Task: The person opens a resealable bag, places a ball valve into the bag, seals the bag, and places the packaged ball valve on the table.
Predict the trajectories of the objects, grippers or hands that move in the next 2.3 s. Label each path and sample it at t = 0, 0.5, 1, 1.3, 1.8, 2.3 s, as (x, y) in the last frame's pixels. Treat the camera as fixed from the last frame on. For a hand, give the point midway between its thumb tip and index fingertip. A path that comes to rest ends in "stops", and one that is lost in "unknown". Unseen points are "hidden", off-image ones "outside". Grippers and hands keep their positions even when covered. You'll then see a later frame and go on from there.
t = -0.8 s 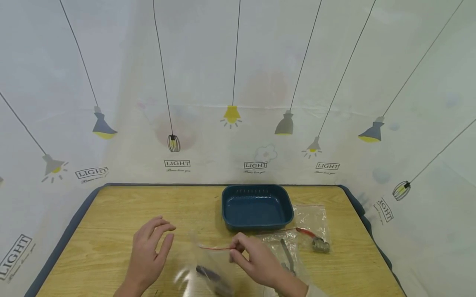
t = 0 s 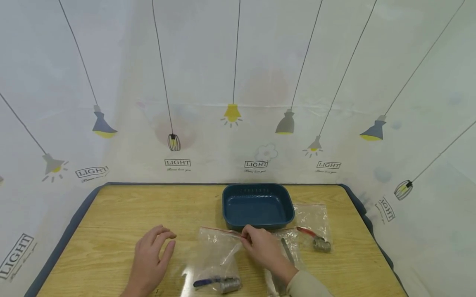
right hand: (242, 234) (245, 230) (236, 230) (238, 241) (237, 265) unknown

